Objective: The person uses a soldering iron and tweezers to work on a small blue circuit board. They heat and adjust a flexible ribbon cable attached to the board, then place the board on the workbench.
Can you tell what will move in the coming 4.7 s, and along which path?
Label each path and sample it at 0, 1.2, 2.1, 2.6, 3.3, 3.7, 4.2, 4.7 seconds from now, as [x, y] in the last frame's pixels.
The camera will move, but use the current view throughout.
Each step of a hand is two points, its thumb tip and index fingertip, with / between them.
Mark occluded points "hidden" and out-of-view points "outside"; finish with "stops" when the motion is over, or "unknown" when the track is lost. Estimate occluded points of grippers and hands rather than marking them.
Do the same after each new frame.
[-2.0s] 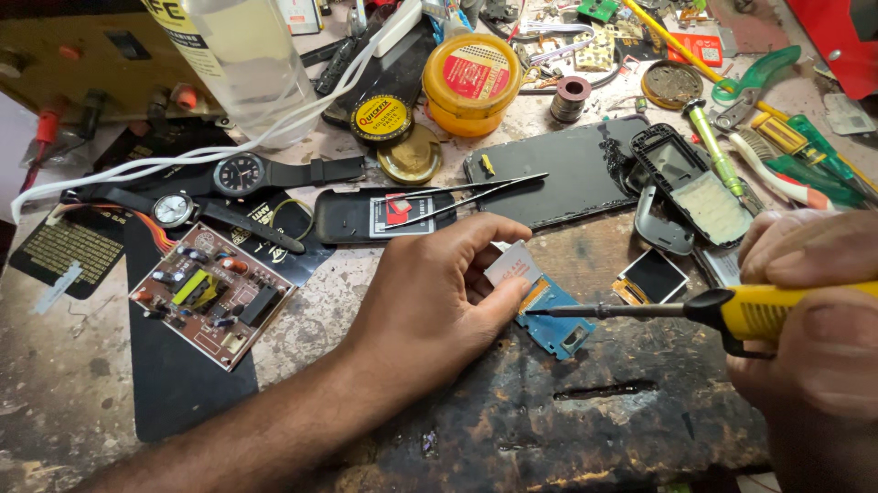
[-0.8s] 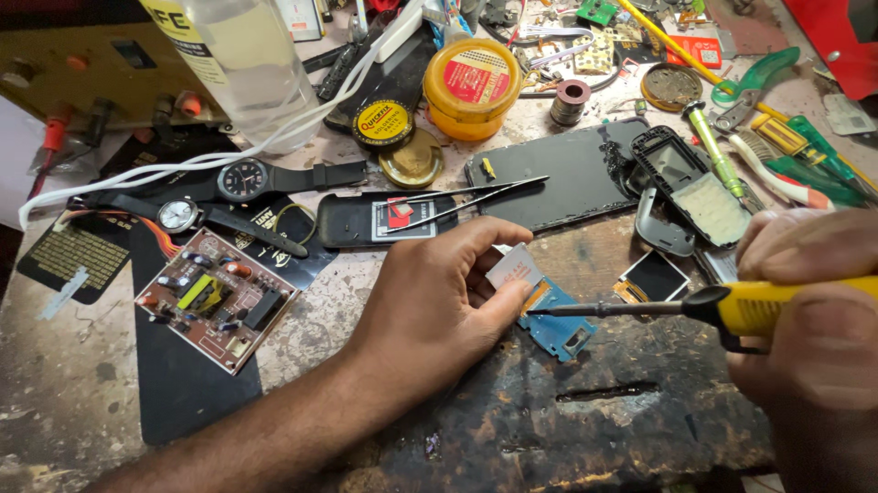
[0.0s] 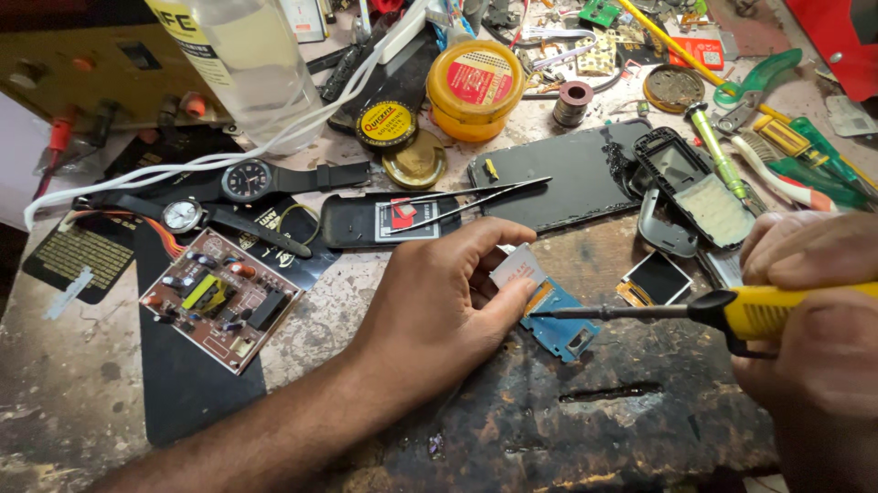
left hand: [530, 286]/[527, 241] [523, 270]/[525, 233] stops
right hand: [711, 335]/[791, 287] [710, 324]/[789, 281] [715, 337]/[796, 292] [709, 325]/[793, 291] [698, 326]/[790, 278] [692, 337]/[792, 284] [716, 319]/[795, 291] [708, 319]/[794, 286]

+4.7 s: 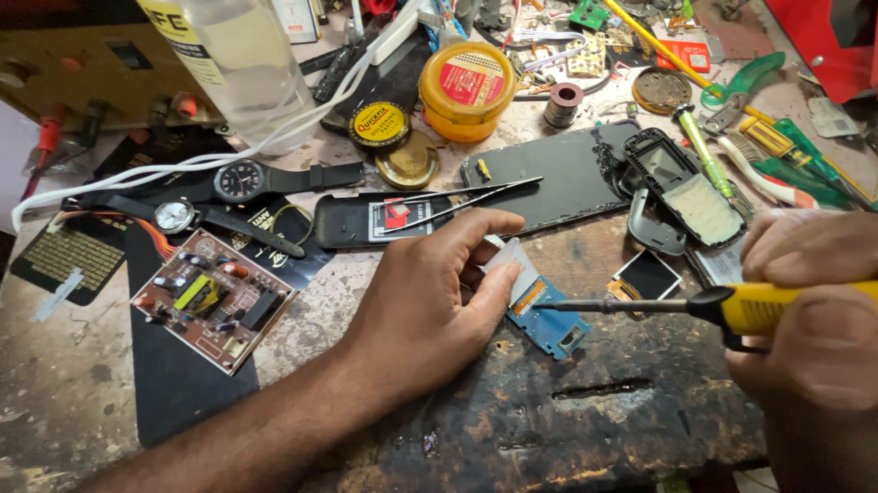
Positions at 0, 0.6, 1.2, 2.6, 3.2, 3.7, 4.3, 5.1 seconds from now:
yellow soldering iron: [734, 307] [731, 305] [723, 305] [729, 297] [732, 295] [734, 292] [748, 291] [771, 260]
black tweezers: [461, 199] [461, 199] [461, 199] [461, 199] [461, 199] [461, 199] [461, 199] [483, 191]
left hand: [513, 269]/[515, 227] [514, 268]/[515, 226] [512, 270]/[512, 226] [514, 270]/[516, 224] [514, 270]/[516, 223] [512, 269]/[514, 221] [507, 327]/[553, 239] [466, 224]/[461, 178]
right hand: [698, 316]/[781, 282] [688, 328]/[785, 281] [681, 324]/[772, 266] [718, 293]/[778, 262] [737, 285]/[785, 269] [729, 290]/[787, 268] [739, 313]/[792, 278] [766, 263]/[806, 239]

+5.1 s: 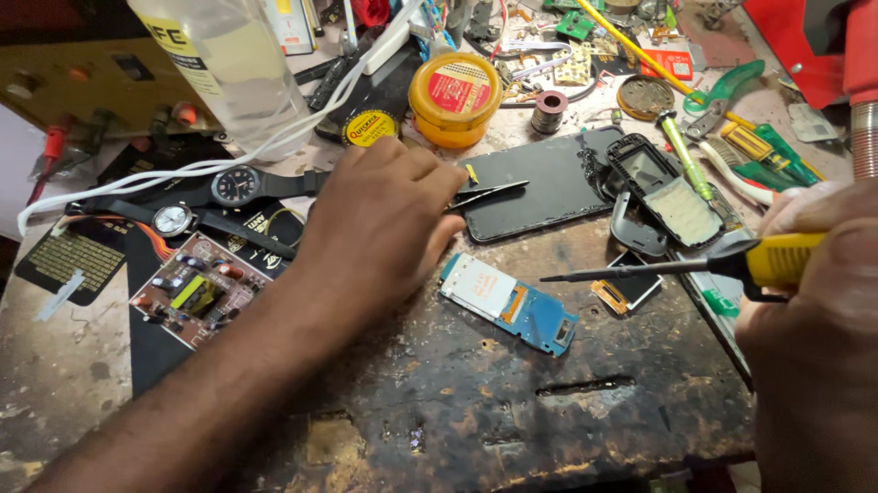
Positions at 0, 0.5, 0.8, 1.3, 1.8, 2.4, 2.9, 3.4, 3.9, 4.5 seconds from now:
yellow soldering iron: [756, 262] [771, 265] [768, 266] [742, 263] [728, 239] [747, 236] [732, 238] [726, 230] [735, 227] [728, 230]
black tweezers: [473, 196] [483, 222] [468, 211] [467, 209] [471, 211] [472, 210] stops
left hand: [458, 228]/[453, 183] [497, 245]/[495, 212] [481, 233]/[482, 202] [484, 233]/[479, 202] [484, 230]/[479, 202] [484, 231]/[481, 204] [479, 233]/[483, 204] stops
right hand: [751, 265]/[788, 240] [767, 255]/[787, 243] [775, 251]/[783, 245] [792, 238]/[776, 249] [809, 201]/[771, 230] [834, 215]/[786, 234] [819, 205]/[778, 226] [810, 198]/[777, 215] [811, 198]/[783, 211] [801, 197]/[771, 215]

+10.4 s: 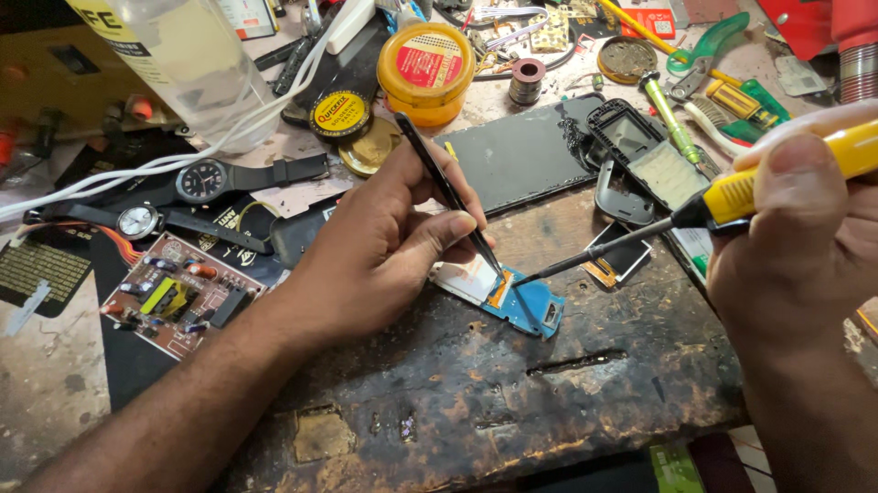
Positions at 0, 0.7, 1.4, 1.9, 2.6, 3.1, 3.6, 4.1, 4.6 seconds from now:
right hand: [794, 160]/[762, 176] [793, 164]/[759, 178] [792, 162]/[757, 170] [790, 165]/[750, 182] [786, 169]/[745, 187] [787, 168]/[741, 188] [786, 163]/[743, 184] [790, 164]/[750, 180] [793, 173]/[753, 187]

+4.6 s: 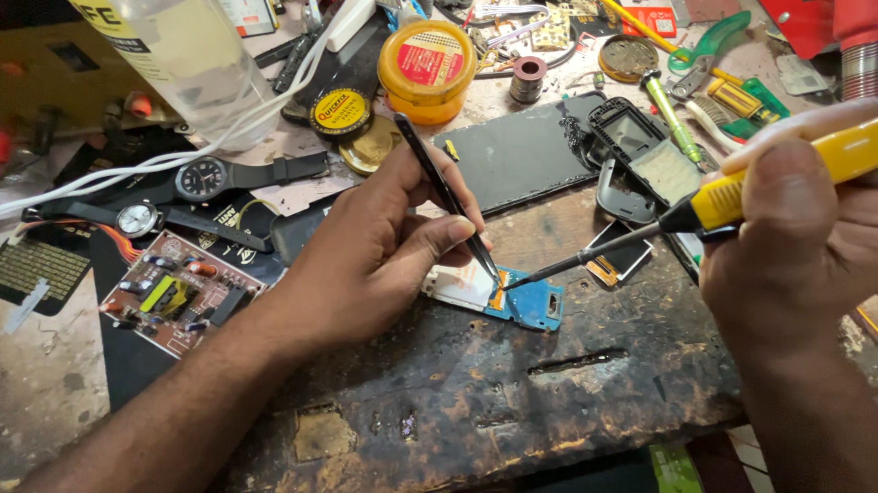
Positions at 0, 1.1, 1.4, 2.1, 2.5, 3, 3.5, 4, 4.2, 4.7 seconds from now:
yellow soldering iron: [702, 207] [732, 219] [719, 184] [705, 202] [699, 207] [711, 209] [697, 210] [699, 208] [706, 210] [698, 209]
black tweezers: [447, 199] [454, 203] [443, 204] [425, 214] stops
left hand: [461, 228]/[466, 197] [463, 233]/[467, 196] [455, 236]/[458, 202] [440, 245]/[439, 210] [442, 246]/[440, 209] [445, 245]/[444, 211] [446, 245]/[446, 215] stops
right hand: [796, 171]/[755, 185] [810, 172]/[767, 199] [788, 142]/[760, 169] [763, 157]/[750, 178] [755, 159]/[746, 180] [752, 170]/[749, 189] [747, 169]/[747, 186] [744, 162]/[749, 179] [744, 165]/[750, 181] [739, 168]/[750, 183]

